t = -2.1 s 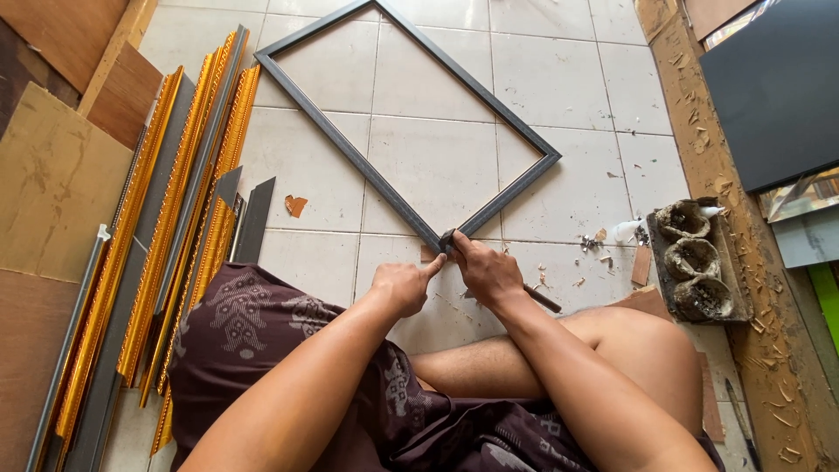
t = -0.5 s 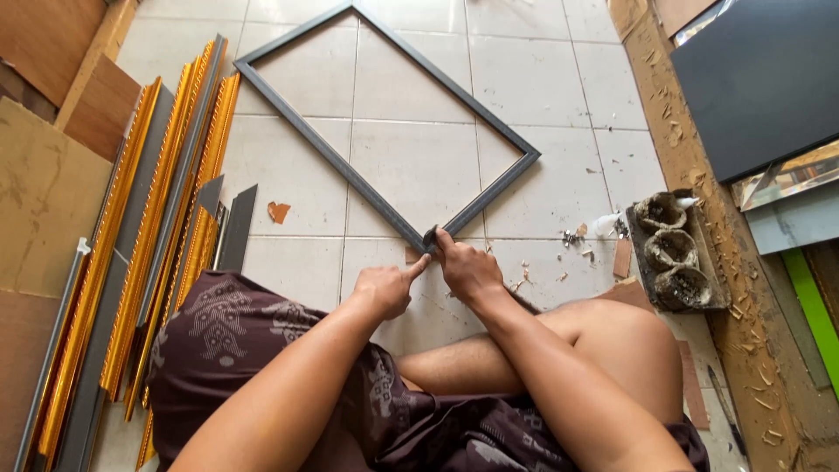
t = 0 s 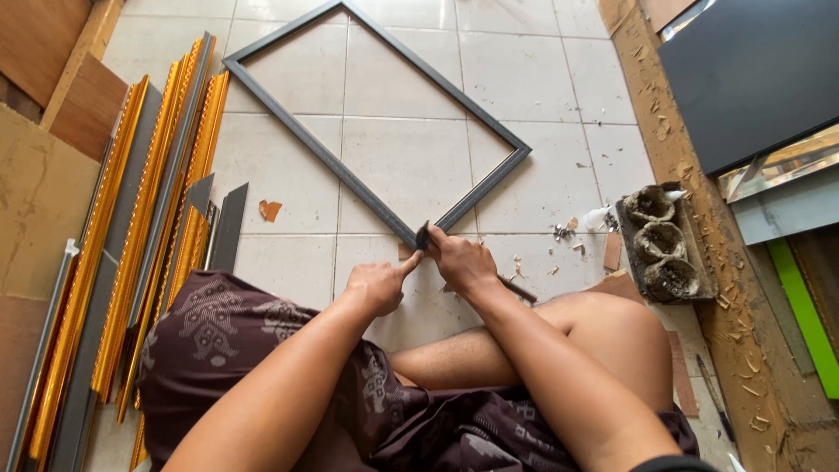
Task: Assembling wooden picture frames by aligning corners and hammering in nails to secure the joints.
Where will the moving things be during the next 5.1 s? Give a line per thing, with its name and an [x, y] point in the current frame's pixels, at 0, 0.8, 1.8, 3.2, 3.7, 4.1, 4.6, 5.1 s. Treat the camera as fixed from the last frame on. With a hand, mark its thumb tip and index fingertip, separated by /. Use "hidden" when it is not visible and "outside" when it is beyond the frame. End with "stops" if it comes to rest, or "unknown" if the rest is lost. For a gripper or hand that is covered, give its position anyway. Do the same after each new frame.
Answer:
wooden-handled hammer: [476, 267] [510, 245] [510, 245] [510, 245] [510, 245] [510, 245] [510, 252] [473, 272]
left hand: [400, 292]/[418, 254] [404, 296]/[421, 261] [406, 291]/[418, 250] [400, 288]/[412, 241] stops
right hand: [433, 244]/[434, 232] [569, 229]/[565, 223] [561, 239]/[557, 235] [434, 244]/[420, 235] [435, 246]/[426, 217] [438, 243]/[429, 226] [503, 237]/[523, 218] [448, 256]/[430, 229]

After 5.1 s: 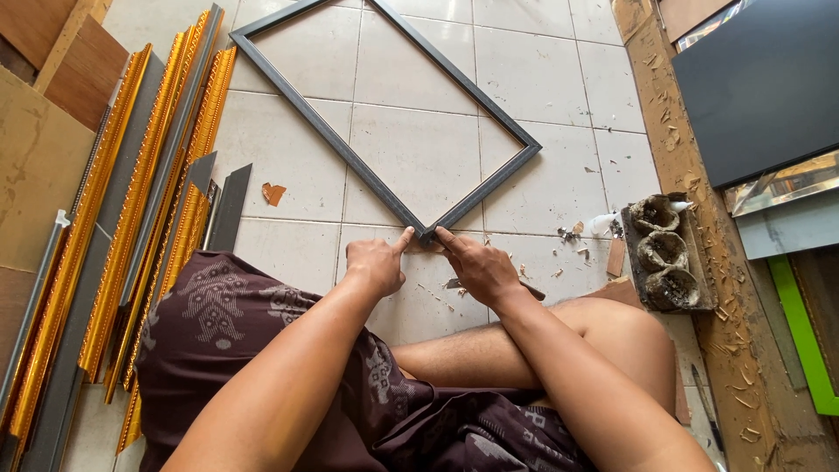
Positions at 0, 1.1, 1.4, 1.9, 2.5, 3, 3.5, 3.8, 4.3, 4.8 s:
dark gray picture frame: [387, 109] [391, 106] [392, 107] [393, 106] [390, 107] [391, 107] [395, 106] [398, 104] [431, 115] [424, 107]
wooden-handled hammer: [482, 267] [481, 270] [481, 270] [478, 252] [481, 270] [471, 286] [462, 284] stops
left hand: [395, 272]/[407, 233] [400, 276]/[406, 230] [399, 275]/[406, 231] [401, 274]/[407, 231] [401, 275]/[405, 230] [389, 256]/[400, 215] [403, 238]/[387, 203] [398, 211]/[349, 180] [359, 198]/[335, 173] [366, 175]/[309, 157]
right hand: [451, 250]/[435, 222] [443, 251]/[429, 230] [446, 252]/[438, 231] [450, 237]/[443, 211] [446, 249]/[437, 231] [430, 275]/[434, 281] [446, 230]/[420, 214] [425, 225]/[409, 209] [539, 199]/[569, 204] [456, 213]/[451, 227]

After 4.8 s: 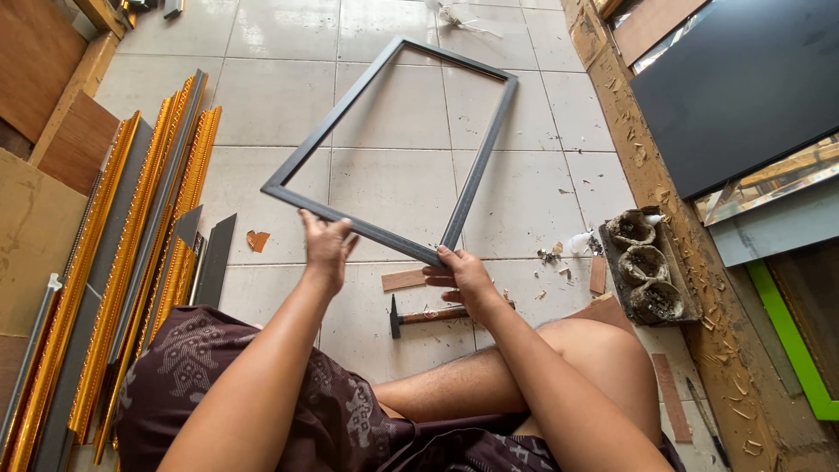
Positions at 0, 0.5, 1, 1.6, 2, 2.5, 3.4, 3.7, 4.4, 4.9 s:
dark gray picture frame: [400, 149] [431, 158] [430, 157] [430, 156] [429, 156] [431, 156] [432, 154] stops
left hand: [350, 218]/[296, 207] [398, 286]/[401, 253] [407, 307]/[405, 270] [409, 312]/[412, 282] [408, 316]/[413, 280] stops
right hand: [441, 245]/[439, 260] [417, 276]/[418, 292] [424, 291]/[429, 283] [545, 242]/[541, 238] [552, 267]/[546, 260] [557, 252]/[555, 253] [515, 239]/[511, 231] [439, 250]/[435, 240] [423, 267]/[417, 260] [419, 273]/[416, 266]

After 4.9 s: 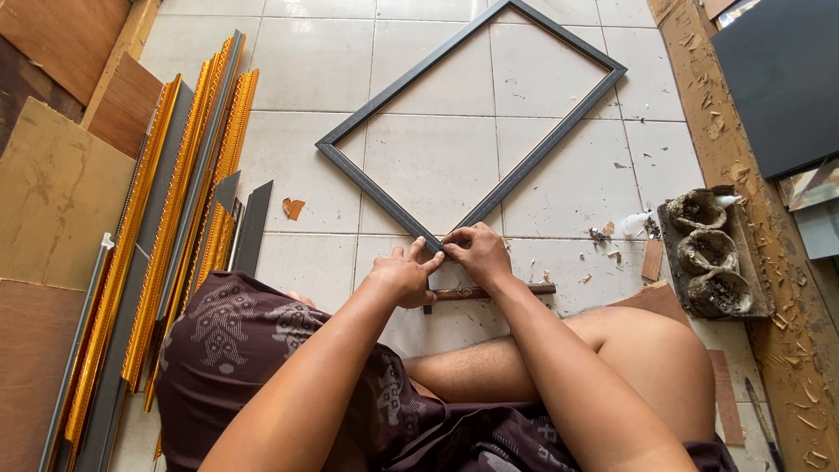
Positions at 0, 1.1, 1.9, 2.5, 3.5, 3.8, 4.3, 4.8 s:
wooden-handled hammer: [485, 292] [490, 298] [512, 266] [509, 266] [511, 277] [511, 273] [505, 275] [498, 262]
right hand: [449, 250]/[446, 242] [456, 307]/[453, 297] [483, 259]/[484, 251] [476, 256]/[474, 238] [466, 258]/[462, 238] [468, 253]/[463, 233] [459, 253]/[447, 233] [466, 240]/[462, 221]

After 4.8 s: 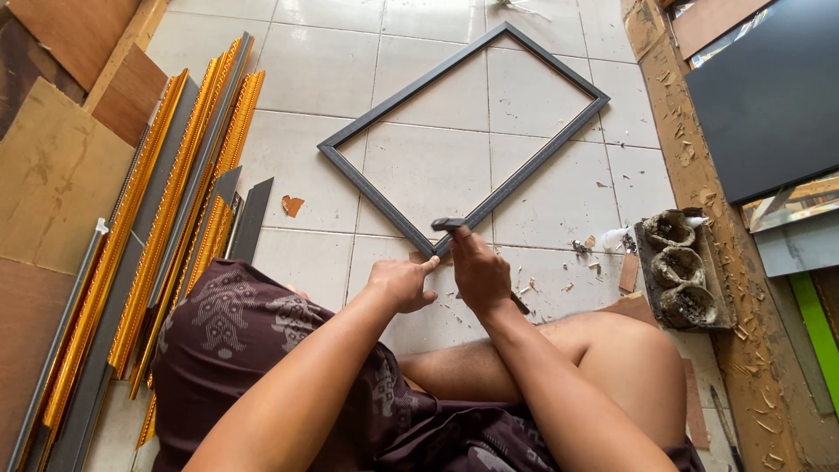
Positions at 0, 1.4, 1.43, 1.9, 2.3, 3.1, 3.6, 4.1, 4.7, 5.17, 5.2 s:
wooden-handled hammer: [484, 265] [488, 271] [489, 282] [515, 290] [501, 299] stops
left hand: [432, 294]/[435, 261] [429, 294]/[433, 259] [430, 294]/[433, 260] [420, 258]/[416, 251] [416, 255]/[419, 231] [423, 268]/[427, 241] [411, 273]/[423, 234] [414, 275]/[423, 232] stops
right hand: [455, 242]/[453, 224] [456, 246]/[451, 225] [454, 250]/[447, 229] [482, 288]/[475, 283] [472, 262]/[470, 256] [574, 249]/[572, 243] [563, 250]/[565, 242] [534, 251]/[534, 241] [456, 239]/[453, 245] [465, 248]/[463, 241] [462, 248]/[460, 242]

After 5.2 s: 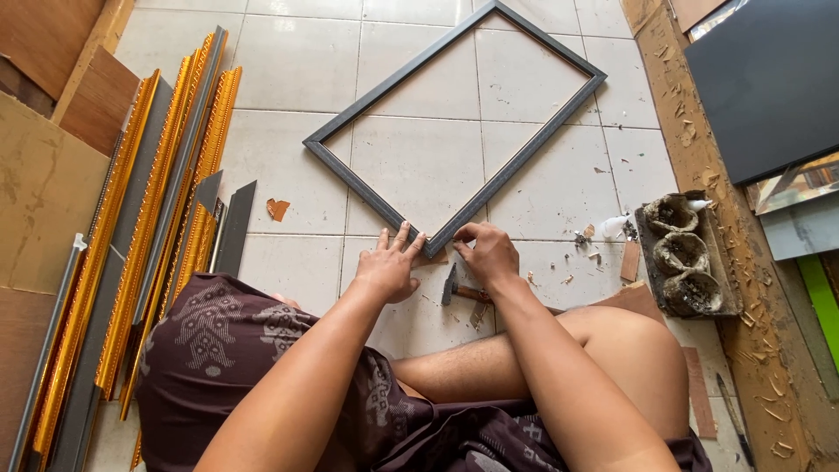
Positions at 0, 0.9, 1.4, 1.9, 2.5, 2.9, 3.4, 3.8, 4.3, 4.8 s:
wooden-handled hammer: [501, 298] [501, 298] [501, 298] [501, 298] [494, 272] [495, 276] [484, 263] [486, 278] [491, 279] [498, 284]
right hand: [459, 248]/[457, 241] [438, 250]/[428, 241] [439, 252]/[430, 213] [453, 253]/[459, 239] [450, 247]/[446, 233] [445, 252]/[437, 233] [449, 240]/[451, 228] [446, 251]/[445, 240] [443, 255]/[443, 241] [470, 288]/[465, 280]

